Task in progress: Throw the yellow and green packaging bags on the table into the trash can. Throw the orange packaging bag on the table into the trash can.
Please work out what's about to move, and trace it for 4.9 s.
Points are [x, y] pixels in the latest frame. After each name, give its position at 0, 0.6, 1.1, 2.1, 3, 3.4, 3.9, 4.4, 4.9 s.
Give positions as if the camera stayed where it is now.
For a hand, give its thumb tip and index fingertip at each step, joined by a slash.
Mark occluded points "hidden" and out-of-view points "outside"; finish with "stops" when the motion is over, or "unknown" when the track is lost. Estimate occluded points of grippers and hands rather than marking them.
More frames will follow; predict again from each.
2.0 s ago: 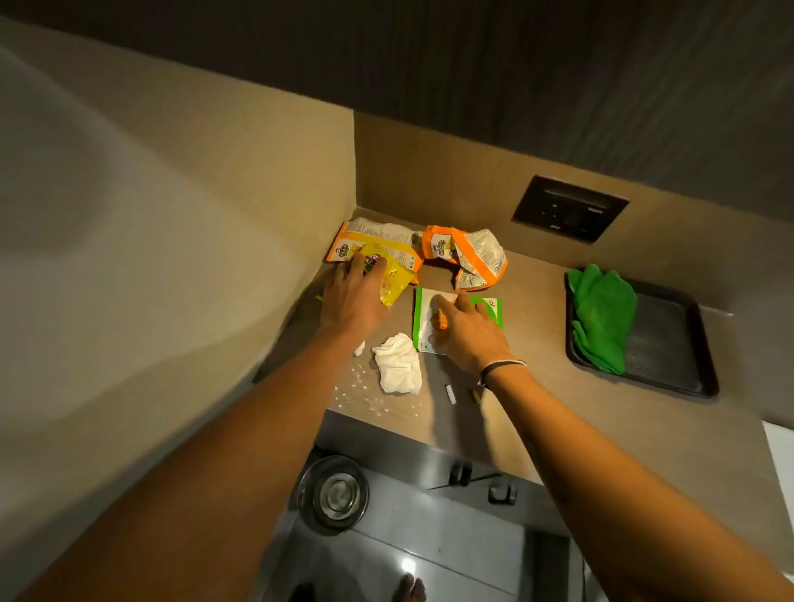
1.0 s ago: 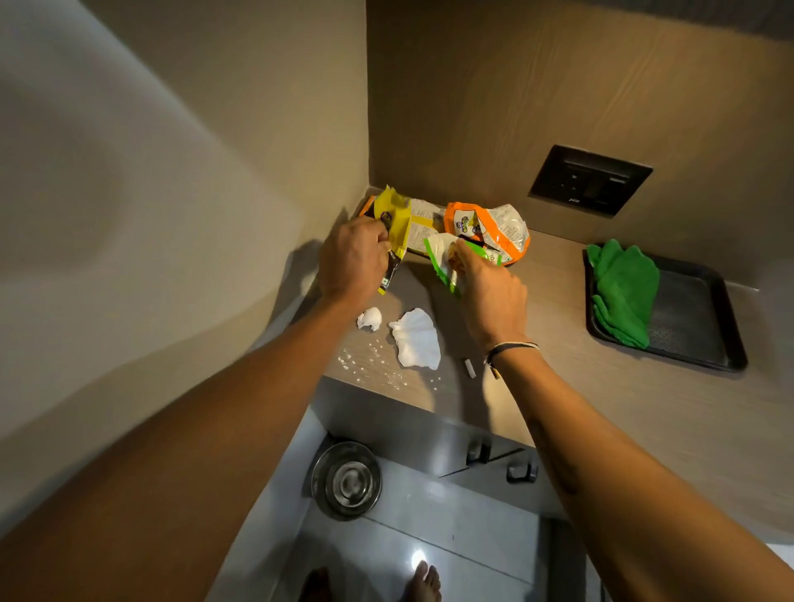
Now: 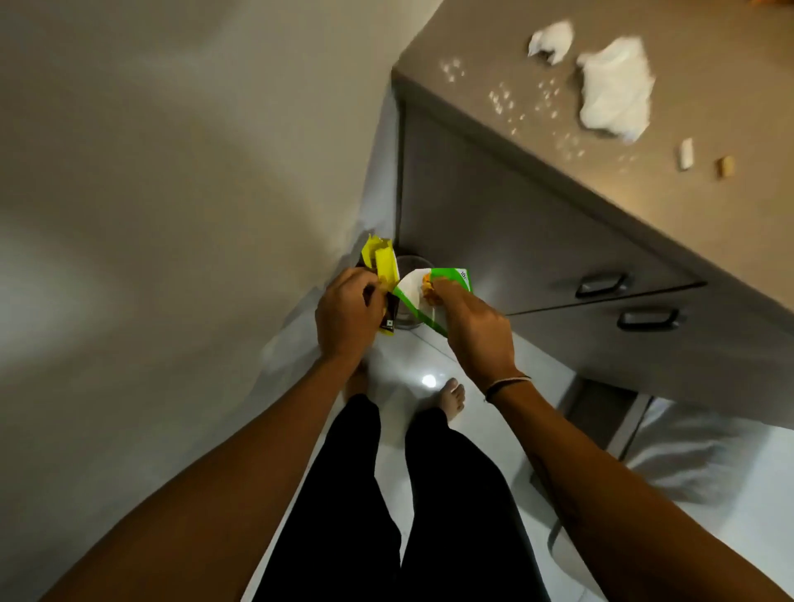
yellow snack bag: [382, 266] [392, 281] stops
green and white snack bag: [428, 293] [408, 283] [417, 277] stops
orange bag with yellow stripe: outside outside outside outside outside [374, 305] [380, 286] [383, 282] [391, 284]
crumpled orange and white bag: outside outside outside outside [605, 87] [429, 335] [410, 290] [412, 291] [406, 286]
left hand: [382, 286]/[379, 288] [394, 290]/[391, 297] [394, 308]/[389, 280] outside [485, 62]/outside [372, 338]/[379, 314] [403, 303]/[403, 281] [403, 309]/[405, 286] [409, 309]/[406, 290]
right hand: [437, 317]/[437, 285] [417, 300]/[418, 278] [420, 308]/[425, 276] outside [634, 127]/[680, 17] [439, 351]/[442, 318] [414, 306]/[423, 277] [415, 300]/[424, 280] [408, 304]/[416, 277]

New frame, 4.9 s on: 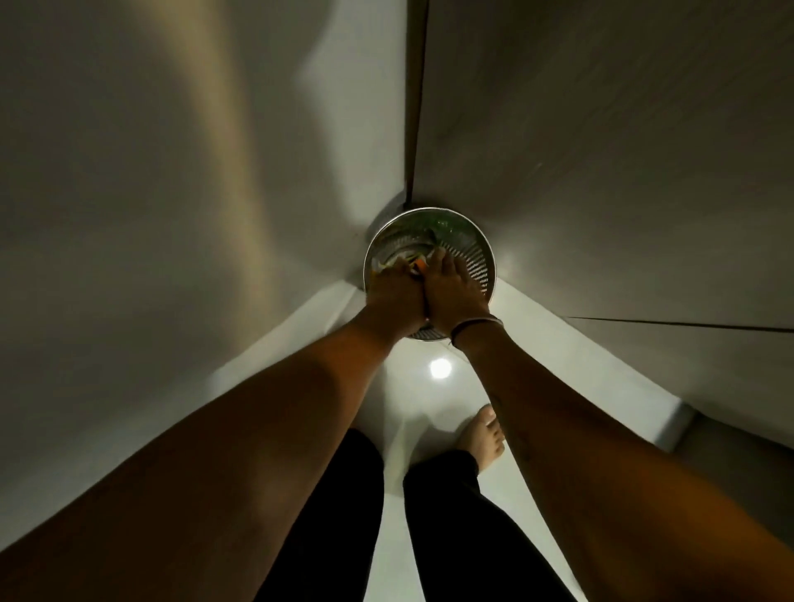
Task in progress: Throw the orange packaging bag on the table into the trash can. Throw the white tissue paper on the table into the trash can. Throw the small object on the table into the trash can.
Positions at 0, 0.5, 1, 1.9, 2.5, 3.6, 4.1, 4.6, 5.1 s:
crumpled orange and white bag: [422, 264] [459, 305] [459, 305] [459, 305] [459, 305] hidden hidden hidden hidden
left hand: [427, 307]/[423, 272] [418, 342]/[397, 220] unknown
right hand: [425, 298]/[440, 248] [463, 325]/[547, 213] unknown

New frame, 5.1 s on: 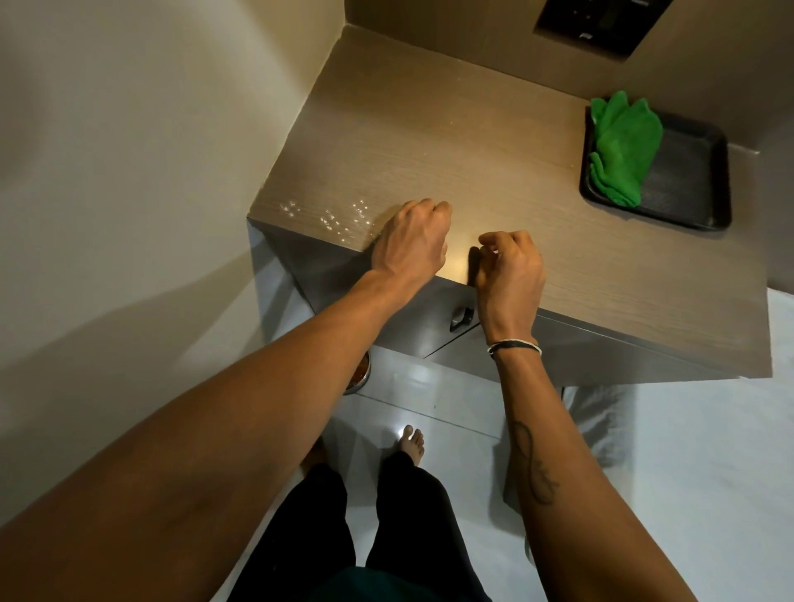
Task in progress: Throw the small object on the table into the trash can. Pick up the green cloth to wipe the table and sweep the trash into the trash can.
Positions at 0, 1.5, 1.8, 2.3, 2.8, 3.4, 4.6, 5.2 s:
green cloth: [624, 149] [624, 149] [624, 149] [628, 115] [624, 119] [596, 119] [359, 354] [363, 324]
metal mesh trash can: [357, 372] [357, 372] [357, 372] [357, 372] [357, 372] [357, 372] [341, 361] [335, 368]
left hand: [434, 232]/[440, 223] [366, 361]/[356, 329] [446, 266]/[432, 207] [532, 196]/[515, 144] [533, 194]/[510, 145] [496, 208]/[469, 154] [319, 370]/[307, 362] [308, 374]/[295, 371]
right hand: [488, 253]/[488, 238] [378, 354]/[389, 327] [475, 262]/[502, 224] [599, 138]/[625, 110] [598, 149]/[613, 111] [601, 185]/[621, 110] [373, 379]/[366, 350] [391, 358]/[377, 310]

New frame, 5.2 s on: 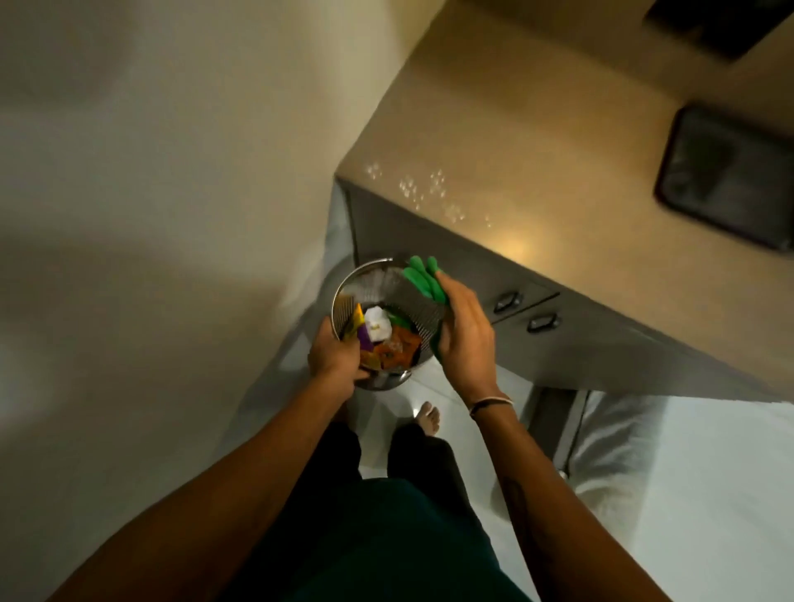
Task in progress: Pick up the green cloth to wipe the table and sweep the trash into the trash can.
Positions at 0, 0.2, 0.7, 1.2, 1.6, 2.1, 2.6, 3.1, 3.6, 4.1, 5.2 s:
green cloth: [426, 283] [446, 239] [551, 188] [410, 122] [368, 144] [360, 272] [622, 214] [614, 207] [497, 98] [372, 121] [382, 331]
metal mesh trash can: [385, 323] [395, 300] [378, 278] [362, 265] [360, 267] [372, 271] [414, 275] [419, 262] [383, 230] [360, 220] [329, 344]
left hand: [363, 322]/[351, 318] [365, 312]/[350, 291] [345, 295]/[325, 281] [328, 297]/[316, 274] [324, 300]/[316, 276] [333, 296]/[321, 270] [348, 308]/[339, 277] [346, 316]/[326, 281] [327, 301]/[315, 274] [315, 307]/[311, 270] [331, 361]/[317, 341]
right hand: [445, 319]/[441, 272] [472, 283]/[463, 228] [517, 217]/[546, 185] [373, 172]/[409, 123] [370, 203]/[353, 151] [382, 279]/[354, 248] [593, 255]/[631, 216] [565, 219]/[608, 207] [461, 118]/[491, 96] [346, 182]/[367, 128] [417, 354]/[395, 322]

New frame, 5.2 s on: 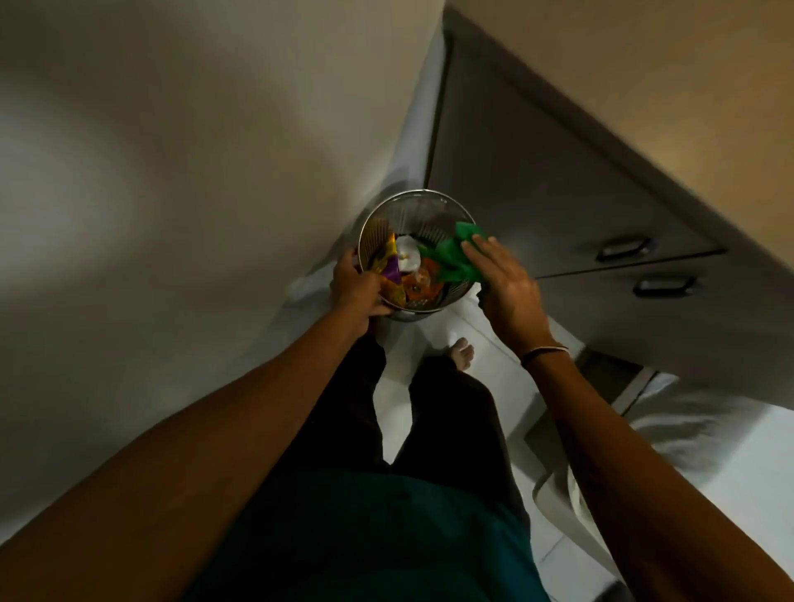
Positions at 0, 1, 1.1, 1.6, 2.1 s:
green cloth: [457, 254] [452, 252] [453, 250] [490, 228] outside
metal mesh trash can: [417, 253] [425, 254] [462, 253] stops
left hand: [382, 278]/[369, 252] [410, 256]/[407, 244] [409, 256]/[398, 243] [468, 235]/[458, 181] [781, 63]/outside
right hand: [487, 292]/[470, 247] [458, 268]/[460, 244] [461, 269]/[464, 243] [499, 266]/[507, 212] outside

